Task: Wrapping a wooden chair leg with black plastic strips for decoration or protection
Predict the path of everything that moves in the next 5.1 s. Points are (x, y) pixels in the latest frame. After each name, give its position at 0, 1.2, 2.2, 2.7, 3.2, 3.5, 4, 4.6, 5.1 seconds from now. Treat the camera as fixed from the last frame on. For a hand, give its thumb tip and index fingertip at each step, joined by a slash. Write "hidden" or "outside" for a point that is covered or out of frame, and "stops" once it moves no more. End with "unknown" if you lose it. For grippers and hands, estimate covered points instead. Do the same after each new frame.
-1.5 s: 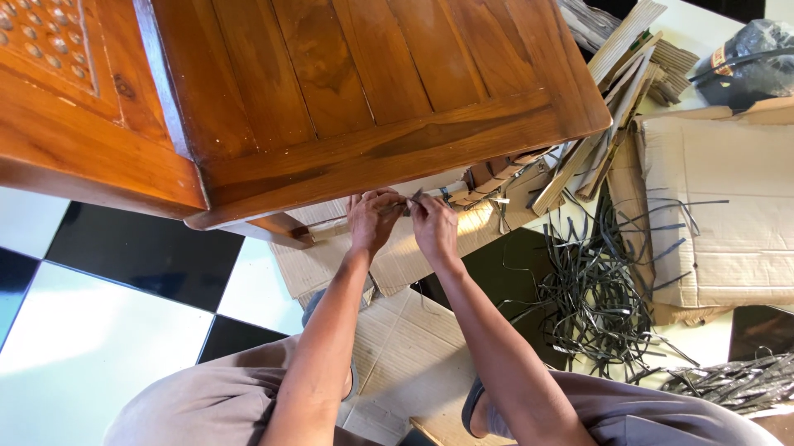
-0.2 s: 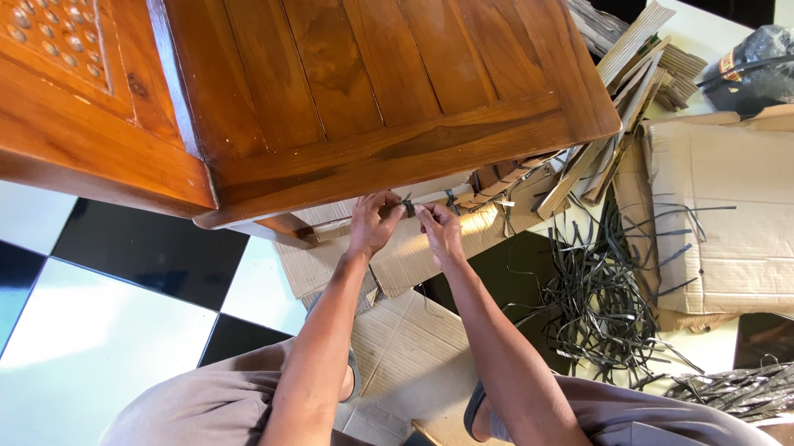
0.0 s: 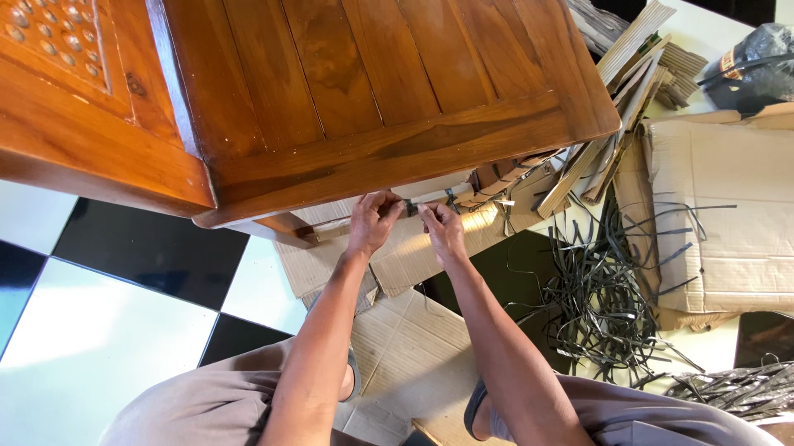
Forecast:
left hand: (403, 205)/(401, 204) (392, 191)/(386, 192) (401, 209)/(402, 212) (398, 210)/(401, 199) (403, 209)/(403, 204) (402, 208)/(402, 203) (402, 209)/(403, 205) stops
right hand: (421, 208)/(418, 210) (416, 218)/(413, 225) (409, 212)/(403, 209) (412, 207)/(408, 209) (413, 205)/(415, 202) (413, 203)/(412, 199) (412, 209)/(412, 195) (408, 212)/(404, 202) (406, 215)/(400, 210)

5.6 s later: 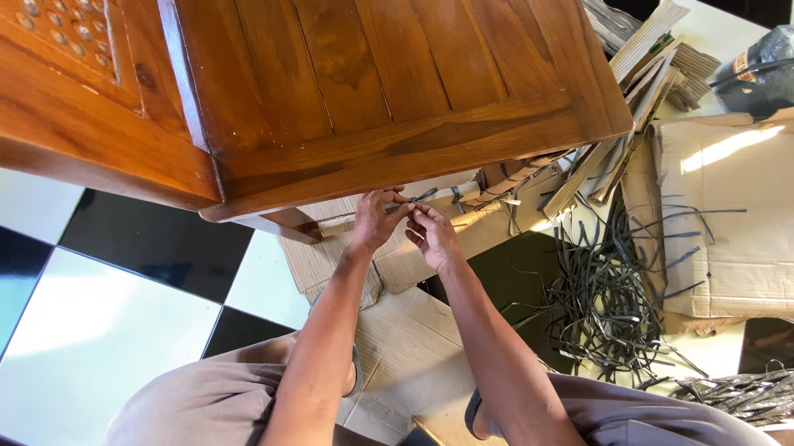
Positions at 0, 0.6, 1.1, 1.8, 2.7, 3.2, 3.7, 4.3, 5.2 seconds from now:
black plastic strip: hidden hidden hidden hidden (595, 303) (572, 264) (483, 277) (444, 257) (416, 253)
left hand: (411, 208)/(410, 204) (405, 196)/(404, 197) (409, 194)/(405, 195) (444, 234)/(435, 199) (518, 304)/(528, 299) (534, 274)/(530, 270) (482, 271)/(483, 269) (404, 269)/(405, 254) (390, 217)/(376, 204)
right hand: (414, 211)/(412, 206) (418, 225)/(417, 226) (418, 235)/(420, 236) (478, 279)/(478, 276) (590, 315)/(592, 303) (559, 283)/(561, 277) (495, 283)/(488, 275) (442, 259)/(430, 260) (417, 242)/(410, 247)

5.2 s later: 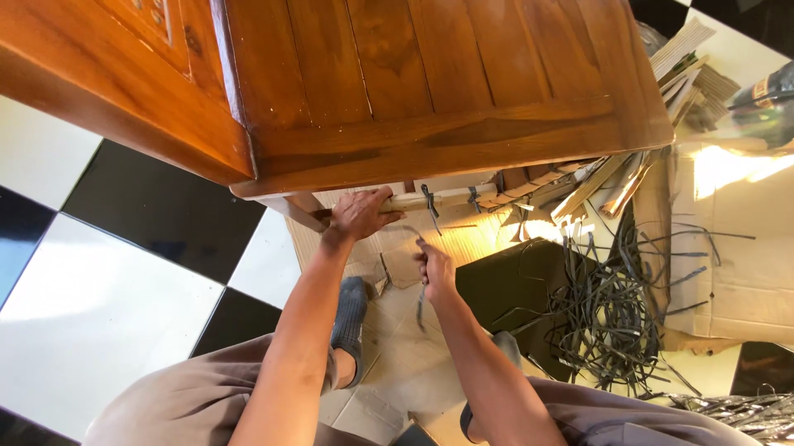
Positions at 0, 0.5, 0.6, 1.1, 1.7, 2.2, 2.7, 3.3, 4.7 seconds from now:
black plastic strip: (422, 254) (393, 254) (392, 254) (396, 257) (395, 225) (396, 203) (397, 203) (395, 208) (397, 219)
left hand: (399, 217)/(386, 203) (389, 195)/(382, 196) (391, 191)/(384, 193) (394, 199)/(385, 198) (395, 197)/(378, 195) (393, 197)/(381, 192) (389, 195)/(386, 195) (393, 195)/(378, 198) (394, 201)/(393, 200)
right hand: (423, 244)/(417, 248) (398, 216)/(396, 214) (396, 217)/(396, 215) (399, 218)/(398, 217) (395, 231)/(387, 232) (395, 168)/(396, 179) (405, 164)/(409, 172) (398, 223)/(408, 206) (398, 245)/(398, 246)

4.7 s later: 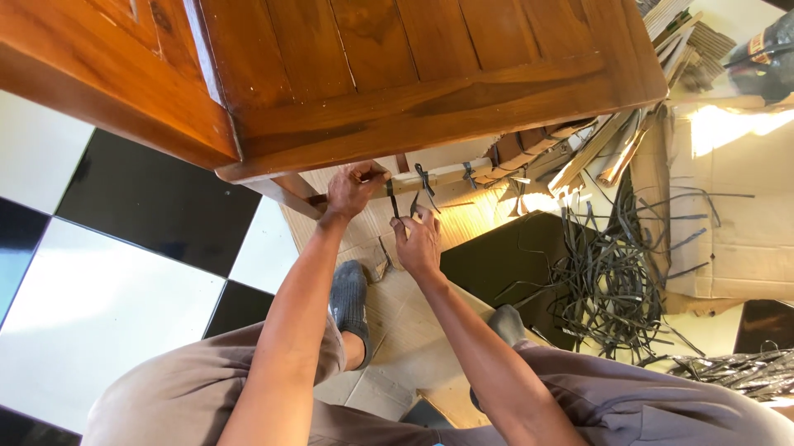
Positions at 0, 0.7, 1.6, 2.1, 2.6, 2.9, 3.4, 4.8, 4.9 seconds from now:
left hand: (388, 179)/(387, 177) (393, 188)/(391, 180) (390, 174)/(392, 170) (394, 189)/(394, 184) (393, 192)/(396, 182) (396, 191)/(398, 185) (395, 197)/(399, 181) (395, 191)/(396, 183) (392, 190)/(393, 184)
right hand: (394, 222)/(395, 224) (409, 221)/(402, 202) (396, 209)/(418, 171) (393, 214)/(394, 179) (392, 209)/(403, 169) (390, 201)/(387, 197) (402, 186)/(396, 182) (402, 180)/(400, 186) (402, 180)/(401, 187)

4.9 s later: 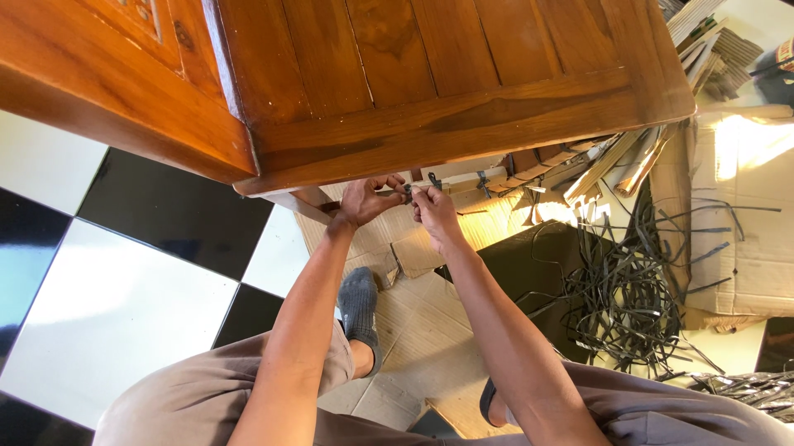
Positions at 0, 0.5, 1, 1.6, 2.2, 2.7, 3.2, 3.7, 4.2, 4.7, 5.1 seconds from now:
left hand: (403, 199)/(404, 193) (406, 191)/(405, 185) (392, 175)/(390, 184) (392, 182)/(388, 177) (400, 189)/(401, 183) (393, 195)/(396, 188) (393, 195)/(397, 189) (392, 195)/(395, 189) (392, 192)/(393, 189) stops
right hand: (413, 189)/(412, 196) (413, 189)/(411, 194) (414, 209)/(411, 210) (407, 213)/(405, 212) (397, 198)/(395, 196) (402, 195)/(404, 199) (399, 198)/(399, 190) (399, 201)/(398, 196) (400, 199)/(400, 192) (399, 200)/(400, 196) (400, 208)/(401, 207)

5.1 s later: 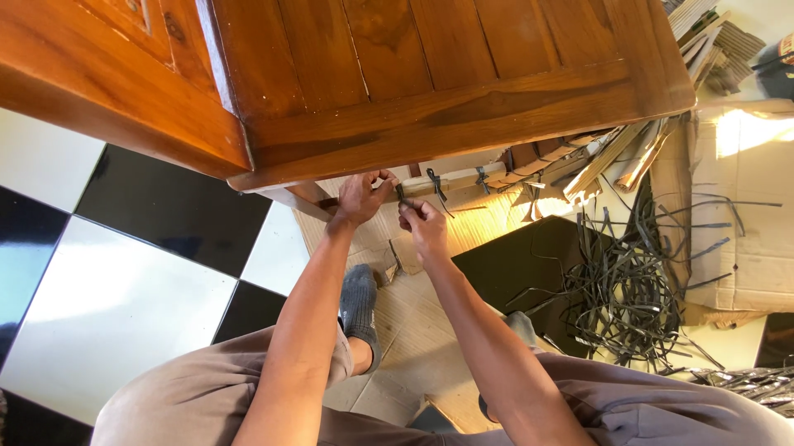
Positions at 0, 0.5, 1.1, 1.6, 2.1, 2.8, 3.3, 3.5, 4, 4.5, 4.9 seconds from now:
black plastic strip: hidden hidden hidden hidden (566, 289) (559, 264) (562, 241) (563, 225) (531, 248) (481, 244) (402, 263)
left hand: (391, 185)/(393, 185) (389, 184)/(389, 185) (419, 213)/(396, 177) (501, 290)/(498, 284) (494, 297)/(491, 292) (531, 270)/(521, 270) (516, 273)/(517, 266) (516, 268)/(513, 261) (502, 294)/(501, 291) (445, 303)/(437, 296) (370, 223)/(372, 198)
right hand: (401, 206)/(402, 204) (401, 223)/(402, 224) (445, 272)/(445, 269) (530, 284)/(531, 279) (566, 295)/(570, 281) (556, 276)/(558, 269) (557, 275)/(561, 271) (574, 289)/(587, 289) (535, 250)/(527, 251) (488, 243)/(481, 250) (409, 261)/(406, 264)

